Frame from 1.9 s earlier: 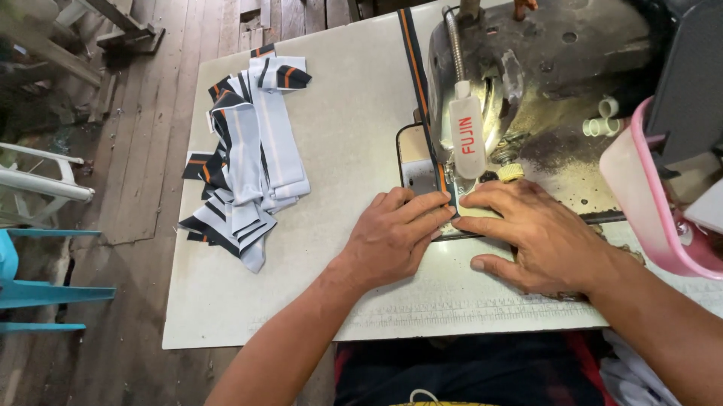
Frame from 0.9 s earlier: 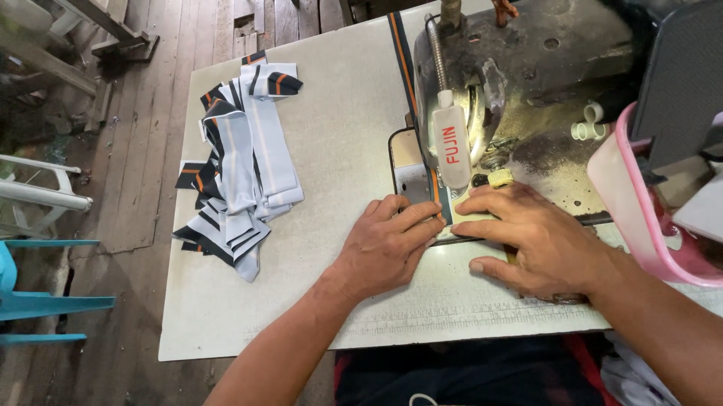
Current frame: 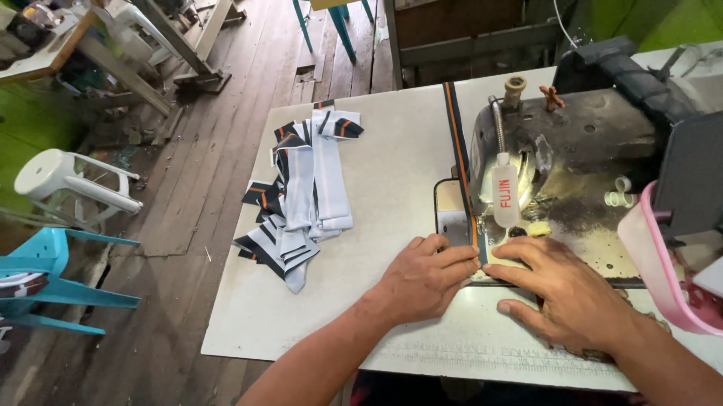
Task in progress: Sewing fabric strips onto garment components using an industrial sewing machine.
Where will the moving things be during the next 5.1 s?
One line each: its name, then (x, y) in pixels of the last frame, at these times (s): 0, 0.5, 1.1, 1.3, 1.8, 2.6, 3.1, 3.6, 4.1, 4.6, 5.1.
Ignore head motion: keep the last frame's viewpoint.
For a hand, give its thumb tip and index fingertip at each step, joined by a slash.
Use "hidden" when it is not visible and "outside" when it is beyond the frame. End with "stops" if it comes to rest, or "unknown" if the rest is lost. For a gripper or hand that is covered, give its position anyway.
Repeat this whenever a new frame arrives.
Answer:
black fabric strip with orange stripe: (462, 169) (461, 168) (466, 162) (472, 159) (467, 151) (453, 152) (459, 160) stops
black fabric strip with orange stripe and pale back: hidden hidden hidden hidden hidden hidden (326, 170) (323, 173) (325, 157) (365, 219) (375, 241)
pale fabric strip with black and orange underside: hidden hidden hidden hidden hidden hidden hidden hidden hidden (355, 275) (378, 382)
left hand: (469, 275)/(477, 265) (468, 275)/(477, 265) (471, 268)/(477, 259) (470, 269)/(478, 260) (464, 258)/(478, 245) (465, 250)/(478, 228) (338, 214)/(341, 198) (333, 218)/(339, 214) (329, 179)/(332, 179) (394, 298)/(394, 299) (357, 173)/(356, 168)
right hand: (501, 306)/(487, 268) (499, 309)/(486, 266) (501, 302)/(488, 260) (502, 302)/(490, 261) (498, 292)/(488, 248) (503, 288)/(495, 248) (509, 303)/(504, 262) (505, 304)/(500, 263) (508, 306)/(502, 269) stops

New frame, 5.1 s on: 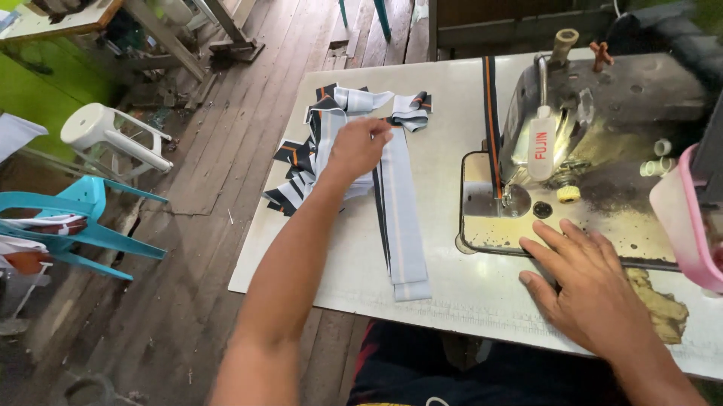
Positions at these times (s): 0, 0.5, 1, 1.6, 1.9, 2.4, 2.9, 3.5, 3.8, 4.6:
black fabric strip with orange stripe and pale back: (400, 205) (399, 197) (375, 161) (432, 236) (428, 232) (424, 212) (417, 233) (543, 278) (533, 307) (530, 356)
pale fabric strip with black and orange underside: hidden hidden hidden (463, 259) (470, 275) (438, 249) (450, 249) stops
left hand: (389, 135)/(389, 132) (385, 122)/(383, 124) (363, 69)/(366, 75) (489, 344)/(491, 351) (479, 332)/(477, 321) (387, 282)/(383, 275) (410, 204)/(404, 205) (536, 254)/(566, 220) (520, 244)/(530, 226) (486, 286)/(507, 268)
right hand: (525, 278)/(524, 240) (526, 274)/(523, 240) (526, 277)/(525, 239) (528, 345)/(492, 307) (519, 343)/(494, 326) outside unknown

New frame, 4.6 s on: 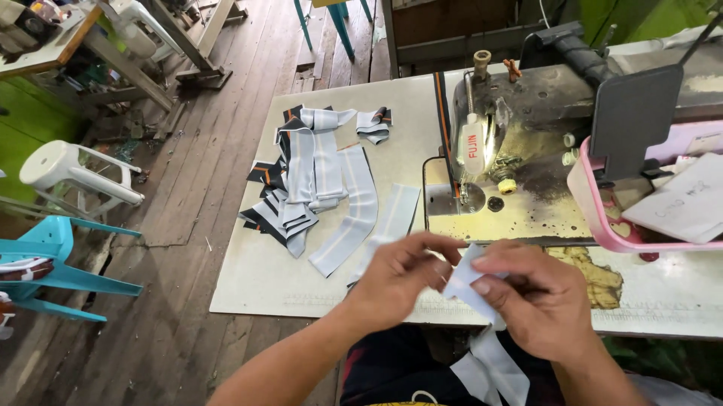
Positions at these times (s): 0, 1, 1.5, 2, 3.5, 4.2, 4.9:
black fabric strip with orange stripe and pale back: (486, 321) (472, 347) (473, 334) (520, 360) (485, 330) (472, 321) (466, 314)
left hand: (446, 267)/(461, 249) (447, 307)/(469, 303) (478, 289)/(480, 287) (520, 367)/(512, 343) (471, 232)/(471, 234) (458, 211)/(461, 206) (443, 201)/(441, 201)
right hand: (478, 286)/(477, 265) (540, 386)/(535, 321) (475, 297)/(473, 289) (541, 307)/(513, 316) (460, 269)/(455, 267) (444, 271)/(445, 236) (431, 267)/(433, 243)

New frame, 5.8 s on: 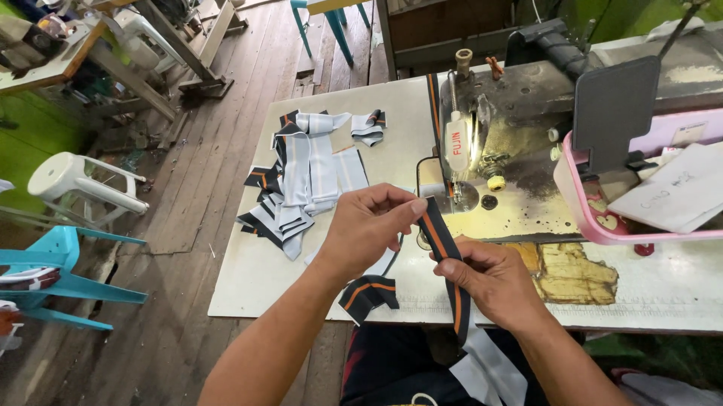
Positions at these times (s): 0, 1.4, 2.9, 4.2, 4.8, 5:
black fabric strip with orange stripe and pale back: (460, 307) (471, 313) (467, 294) (470, 287) (470, 300) (470, 315)
left hand: (420, 205)/(422, 203) (456, 216)/(454, 218) (468, 235)/(459, 216) (462, 221)/(458, 196) (440, 214)/(446, 196) (430, 232)/(437, 216)
right hand: (442, 262)/(435, 262) (482, 266)/(469, 264) (478, 263)/(465, 240) (477, 266)/(464, 216) (513, 360)/(501, 354) (494, 355)/(490, 329)

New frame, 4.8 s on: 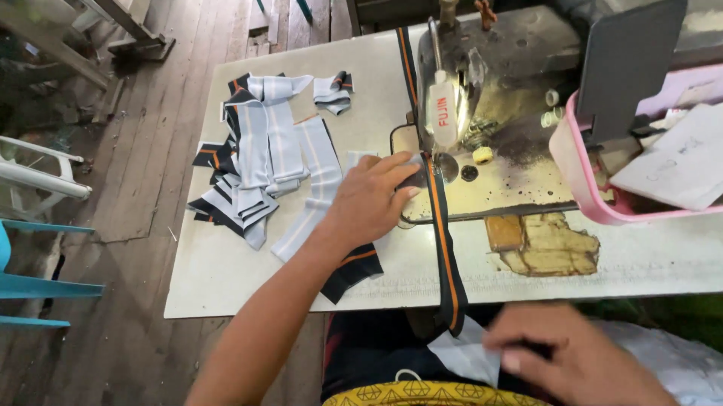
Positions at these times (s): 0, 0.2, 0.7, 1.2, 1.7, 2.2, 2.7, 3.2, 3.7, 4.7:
black fabric strip with orange stripe and pale back: (450, 282) (448, 292) (457, 299) (451, 300) (448, 291) (447, 270) (438, 244) (442, 235) (444, 240) (442, 259)
left hand: (414, 190)/(420, 169) (404, 211)/(411, 192) (403, 232)/(409, 213) (435, 235)/(436, 208) (447, 251)/(436, 210) (446, 251)/(434, 212) (439, 231)/(430, 192) (435, 187)/(425, 161) (435, 170)/(424, 145) (432, 239)/(435, 210)
right hand: (496, 343)/(482, 335) (473, 331)/(467, 303) (461, 375)/(491, 381) (459, 376)/(471, 381) (451, 366)/(455, 368) (457, 311)/(456, 288) (439, 286)/(438, 257) (438, 245)/(437, 211) (446, 235)/(444, 208) (446, 372)/(476, 386)

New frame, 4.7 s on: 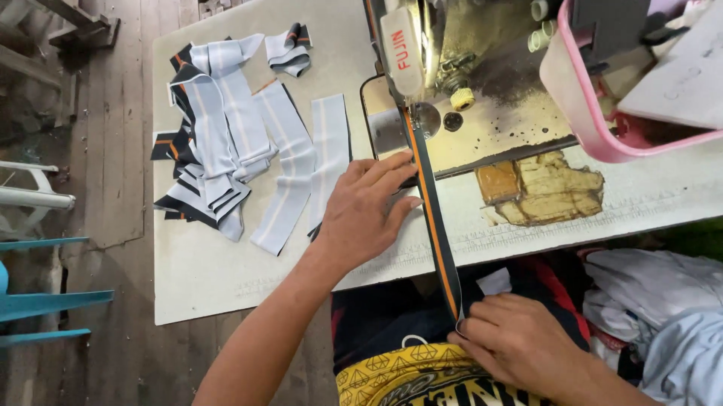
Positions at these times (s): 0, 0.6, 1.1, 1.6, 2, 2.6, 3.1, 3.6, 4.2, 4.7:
black fabric strip with orange stripe and pale back: (433, 220) (425, 200) (417, 173) (417, 153) (419, 148) (419, 164) (418, 173) (417, 163) (410, 147) (410, 137)
left hand: (418, 201)/(417, 168) (431, 210)/(419, 170) (426, 206)/(416, 168) (421, 166)/(410, 129) (413, 136)/(397, 115) (364, 174)/(371, 152) (406, 191)/(407, 162) (429, 212)/(419, 178) (426, 211)/(416, 176) (423, 199)/(415, 166)
right hand: (450, 337)/(483, 346) (456, 324)/(455, 309) (432, 268)/(429, 238) (426, 228)/(421, 197) (421, 192)/(421, 164) (470, 301)/(466, 275) (447, 337)/(472, 343) (442, 329)/(462, 334) (435, 252)/(429, 228) (431, 253)/(427, 221)

